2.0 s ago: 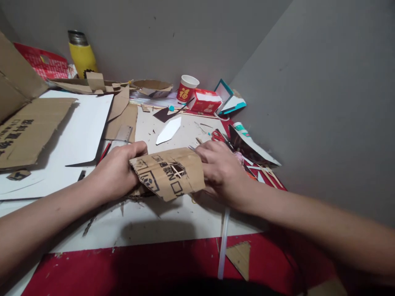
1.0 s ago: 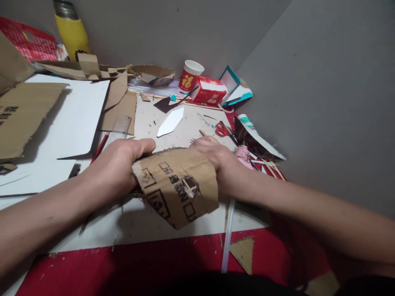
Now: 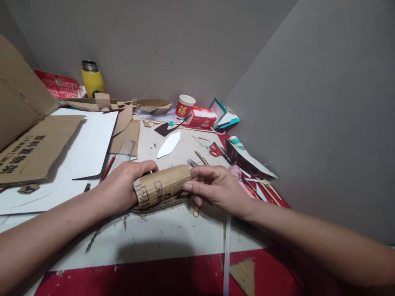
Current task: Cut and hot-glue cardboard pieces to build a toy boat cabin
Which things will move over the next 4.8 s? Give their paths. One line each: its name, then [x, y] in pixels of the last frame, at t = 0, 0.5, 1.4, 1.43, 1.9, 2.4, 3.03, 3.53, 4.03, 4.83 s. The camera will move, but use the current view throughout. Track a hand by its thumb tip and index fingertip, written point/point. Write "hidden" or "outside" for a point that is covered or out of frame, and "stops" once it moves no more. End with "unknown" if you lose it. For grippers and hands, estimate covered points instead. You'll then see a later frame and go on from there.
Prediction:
curved printed cardboard cabin roof: [162, 187] [164, 190] [187, 229] [188, 230] [188, 233] [184, 230] [185, 227] [183, 228] [180, 229] [182, 224]
cardboard boat hull: [159, 206] [161, 209] [207, 204] [208, 205] [210, 208] [204, 202] [175, 192] [180, 191] [178, 193] [175, 193]
pink hot glue gun: [238, 177] [238, 177] [238, 177] [238, 177] [237, 185] [357, 178] [230, 207] [210, 210] [213, 216] [237, 211]
left hand: [151, 188]/[156, 186] [152, 189]/[162, 185] [156, 218]/[181, 205] [156, 219]/[182, 206] [151, 219]/[179, 209] [152, 211]/[171, 209] [155, 215]/[172, 209] [161, 215]/[166, 216] [155, 223]/[166, 213] [156, 207]/[162, 212]
right hand: [180, 191]/[186, 190] [181, 202]/[191, 205] [259, 199]/[251, 188] [262, 198]/[256, 185] [254, 206]/[242, 184] [333, 199]/[298, 196] [235, 220]/[219, 223] [214, 220]/[216, 223] [212, 218]/[208, 216] [236, 218]/[206, 205]

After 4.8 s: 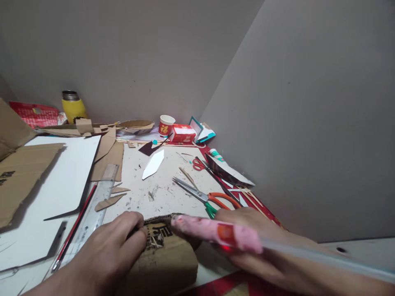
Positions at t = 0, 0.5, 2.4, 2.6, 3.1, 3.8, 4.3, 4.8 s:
curved printed cardboard cabin roof: [167, 258] [169, 257] [182, 249] [179, 245] [179, 258] [169, 282] [171, 276] [167, 275]
cardboard boat hull: [159, 221] [184, 224] [143, 251] [142, 250] [143, 253] [164, 234] [163, 234] [160, 234]
pink hot glue gun: [219, 234] [210, 202] [208, 196] stops
left hand: [139, 242]/[146, 246] [141, 240]/[150, 243] [148, 226]/[152, 220] [150, 232]/[154, 228] [147, 231]/[154, 230] [156, 253]/[154, 257] [154, 253]/[158, 252] [149, 244]/[159, 252]
right hand: [216, 246]/[189, 233] [230, 213]/[220, 199] [174, 228]/[178, 226] [174, 231]/[179, 230] [178, 225]/[182, 231] [184, 241]/[179, 236] [184, 236]/[185, 240] [181, 243]/[181, 245]

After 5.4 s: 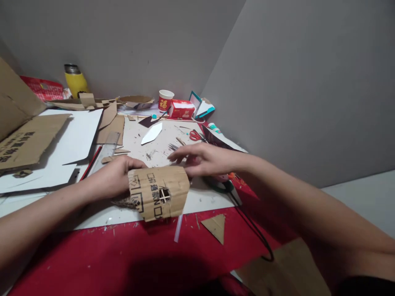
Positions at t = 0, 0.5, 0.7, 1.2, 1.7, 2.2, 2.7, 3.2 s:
curved printed cardboard cabin roof: [160, 192] [161, 195] [159, 191] [158, 184] [155, 174] [156, 176] [156, 175] [161, 176]
cardboard boat hull: [127, 202] [127, 203] [123, 197] [124, 184] [156, 194] [155, 193] [161, 193] [166, 192]
left hand: [148, 184]/[153, 183] [137, 187]/[155, 171] [125, 176]/[138, 157] [138, 206]/[138, 215] [133, 204]/[148, 203] [127, 199]/[130, 213] [136, 192]/[136, 192] [141, 194]/[142, 196]
right hand: [182, 173]/[169, 164] [183, 203]/[192, 213] [179, 193]/[186, 200] [181, 186]/[188, 192] [170, 175]/[168, 178] [171, 182]/[173, 188] [185, 184]/[181, 185] [192, 182]/[179, 179]

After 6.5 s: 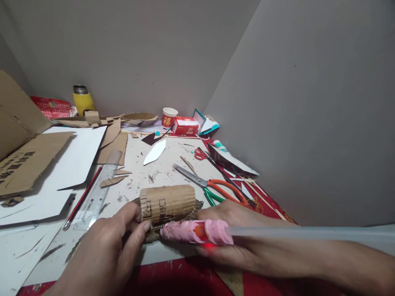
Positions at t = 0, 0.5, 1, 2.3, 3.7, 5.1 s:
curved printed cardboard cabin roof: [168, 204] [168, 204] [169, 208] [163, 213] [189, 294] [132, 284]
cardboard boat hull: [154, 234] [157, 233] [168, 231] [161, 237] outside outside
pink hot glue gun: [199, 232] [205, 230] [264, 227] hidden hidden hidden
left hand: [149, 224]/[146, 233] [149, 224]/[147, 231] [151, 228]/[146, 239] [153, 256]/[140, 213] [104, 269]/[142, 256] [58, 282]/[124, 219]
right hand: [196, 251]/[169, 240] [206, 250]/[180, 240] [243, 240]/[208, 226] [189, 245]/[175, 218] unknown

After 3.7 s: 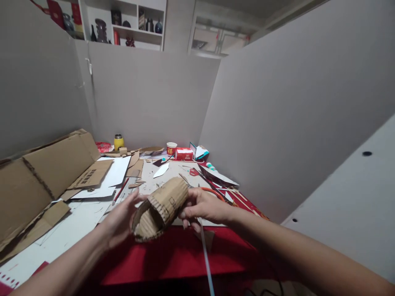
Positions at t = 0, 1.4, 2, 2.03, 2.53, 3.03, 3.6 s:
curved printed cardboard cabin roof: [169, 200] [151, 198] [152, 206] [152, 207] [155, 212] [156, 216] [140, 209]
cardboard boat hull: [151, 225] [143, 224] [142, 225] [143, 226] [145, 232] [146, 235] [141, 247]
left hand: [143, 189]/[154, 197] [135, 184]/[148, 180] [135, 186]/[143, 177] [136, 185]/[144, 176] [136, 188]/[145, 180] [136, 188]/[145, 180] [131, 187]/[152, 191]
right hand: [179, 218]/[178, 211] [161, 167]/[155, 168] [144, 184]/[143, 186] [143, 184]/[142, 186] [147, 188]/[144, 194] [145, 191]/[143, 198] [165, 167]/[158, 169]

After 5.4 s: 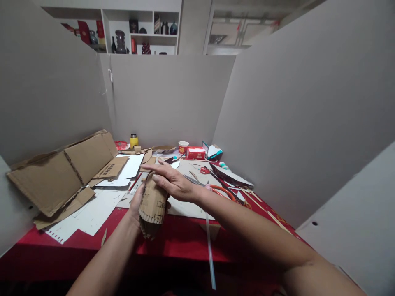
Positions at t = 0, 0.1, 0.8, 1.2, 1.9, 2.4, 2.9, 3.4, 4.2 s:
curved printed cardboard cabin roof: [154, 200] [152, 199] [137, 176] [129, 158] [137, 160] [165, 162] [163, 172] [161, 166] [159, 175]
cardboard boat hull: [149, 228] [148, 229] [141, 200] [139, 173] [144, 175] [160, 175] [164, 184] [161, 177] [161, 185]
left hand: [152, 180]/[163, 186] [151, 178]/[165, 184] [132, 167]/[145, 164] [112, 158]/[125, 148] [108, 162]/[121, 150] [148, 163]/[141, 148] [153, 183]/[147, 167] [151, 176]/[153, 173] [150, 187]/[148, 173]
right hand: [154, 177]/[140, 169] [161, 169]/[149, 156] [171, 175]/[165, 174] [157, 197]/[162, 174] [149, 184]/[151, 166] [182, 177]/[174, 169] [189, 181]/[183, 175] [183, 168]/[179, 166] [181, 173]/[178, 171]

